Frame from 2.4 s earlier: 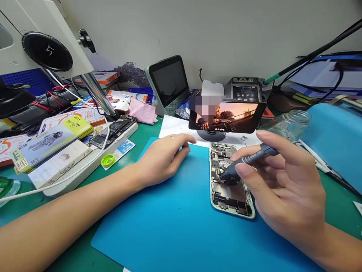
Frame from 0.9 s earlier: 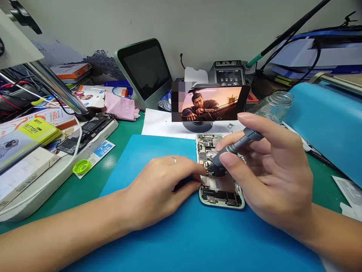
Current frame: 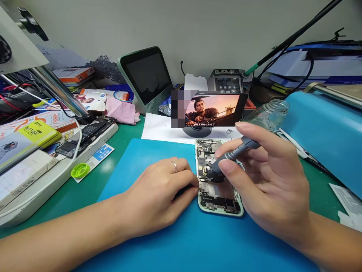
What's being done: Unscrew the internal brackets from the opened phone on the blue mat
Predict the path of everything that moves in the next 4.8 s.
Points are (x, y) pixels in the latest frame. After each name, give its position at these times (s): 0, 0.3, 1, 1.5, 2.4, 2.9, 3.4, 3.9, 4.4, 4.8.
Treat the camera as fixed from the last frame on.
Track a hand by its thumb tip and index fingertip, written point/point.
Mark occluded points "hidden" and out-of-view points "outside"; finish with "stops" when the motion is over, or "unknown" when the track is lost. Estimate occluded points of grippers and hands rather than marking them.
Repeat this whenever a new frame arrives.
gray precision screwdriver: (233, 155) (232, 156) (233, 156) (234, 156) (234, 156) (228, 174) (221, 177) (220, 176) (233, 177) (237, 176)
left hand: (196, 186)/(196, 191) (198, 186)/(197, 191) (201, 189)/(204, 194) (194, 203)/(197, 209) (194, 208)/(206, 202) (189, 192)/(197, 196) (189, 193)/(196, 195) (189, 194)/(198, 196) (203, 198)/(205, 194) (203, 196)/(204, 195)
right hand: (221, 163)/(237, 121) (221, 162)/(238, 122) (222, 163)/(239, 123) (223, 163)/(240, 123) (224, 163)/(240, 122) (218, 183)/(227, 150) (214, 184)/(211, 155) (213, 183)/(210, 153) (225, 185)/(242, 150) (228, 184)/(248, 141)

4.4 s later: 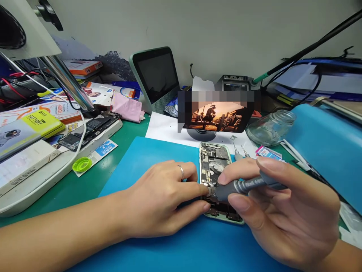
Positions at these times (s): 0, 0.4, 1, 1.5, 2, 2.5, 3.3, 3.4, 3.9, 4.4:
right hand: (233, 191)/(267, 159) (236, 191)/(273, 151) (239, 194)/(276, 152) (238, 189)/(265, 145) (235, 188)/(265, 148) (236, 186)/(267, 144) (237, 185)/(269, 146) (235, 184)/(266, 145) (234, 183)/(262, 144) (232, 184)/(257, 146)

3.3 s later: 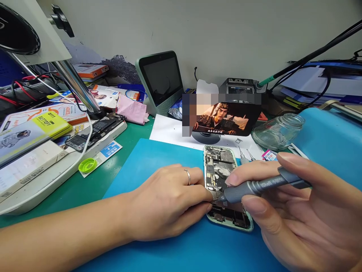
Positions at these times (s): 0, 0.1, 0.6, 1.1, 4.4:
right hand: (243, 191)/(280, 154) (242, 190)/(277, 152) (241, 189)/(273, 151) (238, 189)/(267, 153) unknown

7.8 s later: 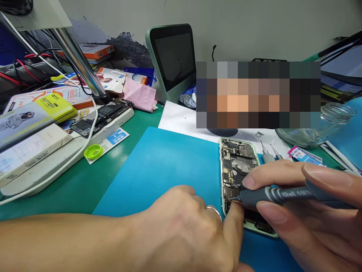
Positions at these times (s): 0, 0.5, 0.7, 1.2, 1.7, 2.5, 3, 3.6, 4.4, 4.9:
gray precision screwdriver: (283, 196) (282, 198) (280, 200) (276, 196) (285, 200) (287, 205) (281, 198) (298, 204) stops
left hand: outside/(224, 229) outside/(223, 229) outside/(225, 225) outside/(225, 223) outside/(238, 213) (259, 267)/(226, 229) (236, 210)/(236, 212) (209, 148)/(219, 116) (205, 146)/(218, 119) (205, 146)/(225, 127)

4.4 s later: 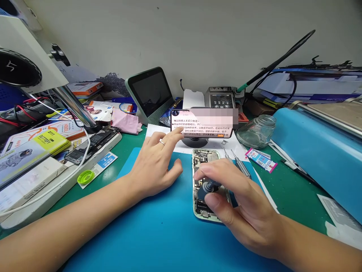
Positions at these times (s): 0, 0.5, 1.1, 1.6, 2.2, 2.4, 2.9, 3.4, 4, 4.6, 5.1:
gray precision screwdriver: (209, 187) (208, 186) (206, 188) (203, 187) (202, 187) (203, 188) (216, 183) (212, 185) (210, 183) stops
left hand: (177, 158)/(183, 136) (173, 158)/(183, 143) (193, 231)/(196, 226) (184, 229)/(200, 223) (192, 247)/(188, 243) (191, 243)/(189, 239) (185, 220)/(200, 212) (184, 214)/(198, 207) (185, 216)/(194, 211) (186, 214)/(189, 214) (187, 214)/(191, 213)
right hand: (208, 195)/(198, 172) (214, 192)/(198, 169) (216, 194)/(198, 174) (210, 194)/(195, 169) (209, 197)/(194, 174) (209, 198)/(195, 172) (214, 190)/(209, 159) (212, 192)/(205, 163) (211, 192)/(206, 162) (209, 190)/(203, 160) (210, 191)/(202, 165)

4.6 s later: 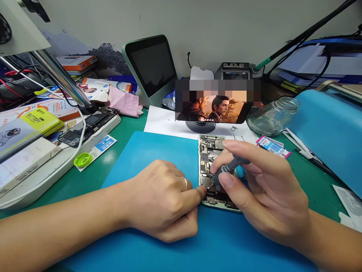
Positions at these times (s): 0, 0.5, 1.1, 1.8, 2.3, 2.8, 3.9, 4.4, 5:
gray precision screwdriver: (227, 169) (228, 171) (236, 165) (236, 151) (207, 152) (204, 152) (230, 164) (244, 149) (243, 149)
left hand: (194, 201)/(196, 200) (194, 201)/(198, 199) (163, 123)/(175, 131) (173, 133)/(173, 132) (165, 128)/(165, 124) (168, 131)/(169, 130) (205, 169)/(204, 161) (195, 163)/(196, 164) (195, 161)/(200, 162)
right hand: (222, 178)/(226, 142) (224, 179)/(225, 148) (221, 170)/(241, 144) (221, 157)/(235, 139) (213, 161)/(204, 163) (212, 161)/(200, 162) (223, 172)/(234, 149) (233, 156)/(260, 125) (232, 156)/(256, 125)

